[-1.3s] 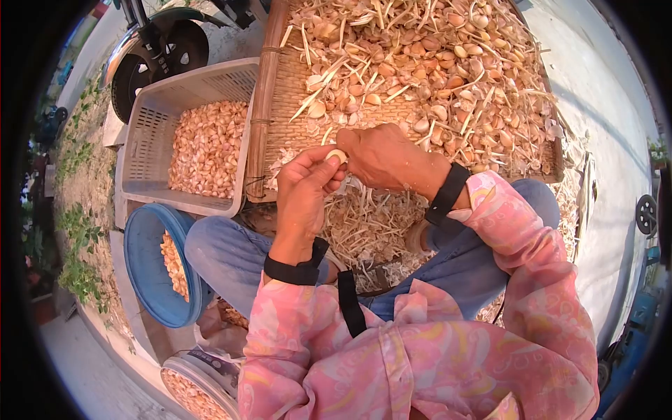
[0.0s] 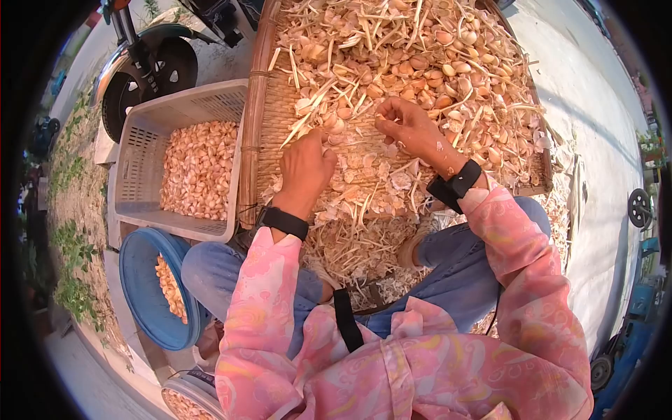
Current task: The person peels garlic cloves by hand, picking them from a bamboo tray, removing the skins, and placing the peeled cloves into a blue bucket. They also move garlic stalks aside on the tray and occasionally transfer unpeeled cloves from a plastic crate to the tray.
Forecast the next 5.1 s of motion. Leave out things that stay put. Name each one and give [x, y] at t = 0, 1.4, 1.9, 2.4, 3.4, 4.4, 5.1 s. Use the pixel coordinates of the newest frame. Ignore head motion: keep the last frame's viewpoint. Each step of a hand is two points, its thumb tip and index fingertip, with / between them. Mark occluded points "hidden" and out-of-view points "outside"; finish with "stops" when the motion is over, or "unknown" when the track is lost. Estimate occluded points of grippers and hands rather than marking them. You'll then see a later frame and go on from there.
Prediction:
tan garlic clove: hidden hidden hidden [316, 136] [264, 187] hidden hidden
left hand: [328, 152]/[323, 141] [206, 154]/[202, 151] [325, 139]/[327, 134] [315, 131]/[317, 124] [247, 170]/[262, 155] [236, 191]/[250, 193] [317, 137]/[327, 136]
right hand: [375, 124]/[377, 119] [337, 127]/[332, 120] [339, 133]/[339, 124] [332, 128]/[332, 118] [350, 126]/[344, 121] [340, 167]/[352, 165] [334, 142]/[329, 133]

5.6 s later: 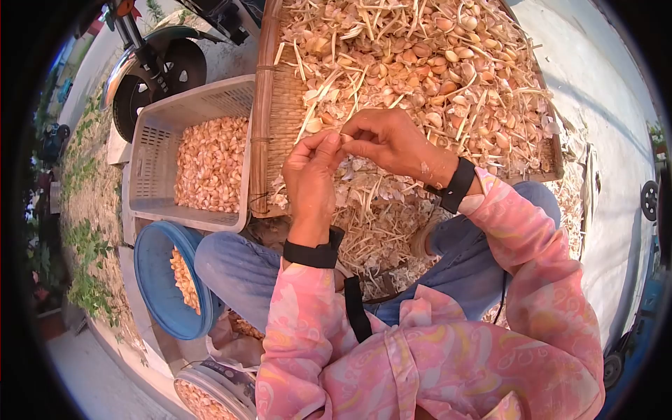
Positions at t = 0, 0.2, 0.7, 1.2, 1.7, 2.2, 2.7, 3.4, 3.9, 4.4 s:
cream garlic clove: [344, 138] [331, 144] [329, 154] [323, 162] hidden hidden hidden hidden hidden hidden
plump garlic clove: [314, 125] [314, 125] [314, 125] [314, 125] [314, 125] [315, 122] [326, 134] [331, 146] [333, 141] [314, 163]
left hand: [331, 134]/[332, 131] [319, 135]/[325, 136] [313, 147]/[325, 144] [294, 154]/[308, 146] [304, 135]/[307, 127] [205, 158]/[196, 149] [325, 138]/[325, 130] [319, 141]/[325, 136] [324, 141]/[321, 140] [306, 166]/[308, 149]
right hand: [348, 144]/[344, 134] [350, 136]/[341, 134] [348, 134]/[350, 135] [323, 148]/[317, 134] [336, 131]/[324, 110] [326, 118]/[327, 110] [329, 140]/[329, 129] [352, 119]/[352, 126] [338, 125]/[351, 149] [349, 107]/[349, 125]

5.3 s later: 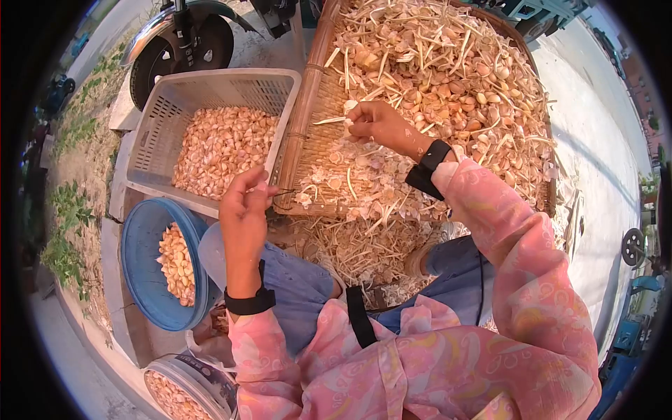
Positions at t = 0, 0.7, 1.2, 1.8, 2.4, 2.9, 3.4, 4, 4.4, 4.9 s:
pale yellow garlic clove: [350, 120] [374, 186] [321, 146] hidden hidden hidden hidden hidden hidden hidden
pinkish garlic clove: hidden hidden hidden [382, 155] [292, 139] hidden hidden hidden hidden hidden
orange-tinted garlic clove: hidden hidden hidden hidden hidden hidden hidden [377, 142] [383, 148] [367, 154]
left hand: [261, 184]/[259, 168] [382, 188]/[380, 178] [328, 147]/[328, 133] [388, 156]/[382, 143] [280, 138]/[290, 134] [390, 132]/[389, 118] [374, 135]/[371, 126] [341, 127]/[336, 120] [381, 144]/[376, 142] [354, 150]/[371, 143]
right hand: [352, 131]/[352, 127] [381, 173]/[388, 176] [399, 134]/[403, 124] [387, 161]/[390, 146] [410, 133]/[406, 122] [425, 132]/[417, 121] [408, 134]/[407, 126] [384, 145]/[379, 138] [383, 154]/[385, 150] [402, 128]/[398, 133]

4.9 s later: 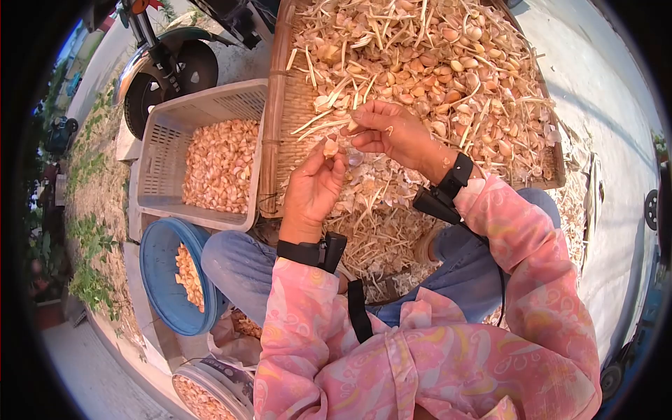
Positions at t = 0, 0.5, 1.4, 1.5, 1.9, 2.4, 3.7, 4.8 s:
small garlic clove: hidden hidden hidden hidden [367, 114] [305, 140] hidden hidden
left hand: [316, 147]/[334, 137] [318, 150]/[340, 146] [346, 109]/[345, 98] [352, 108]/[352, 97] [366, 118]/[361, 112] [294, 137]/[298, 131] [183, 233]/[176, 230] [205, 139]/[203, 133]
right hand: [356, 115]/[356, 121] [331, 137]/[335, 144] [386, 132]/[383, 127] [385, 135]/[384, 131] [379, 112]/[381, 105] [368, 131]/[372, 130] [353, 128]/[344, 122] [346, 106]/[337, 95]

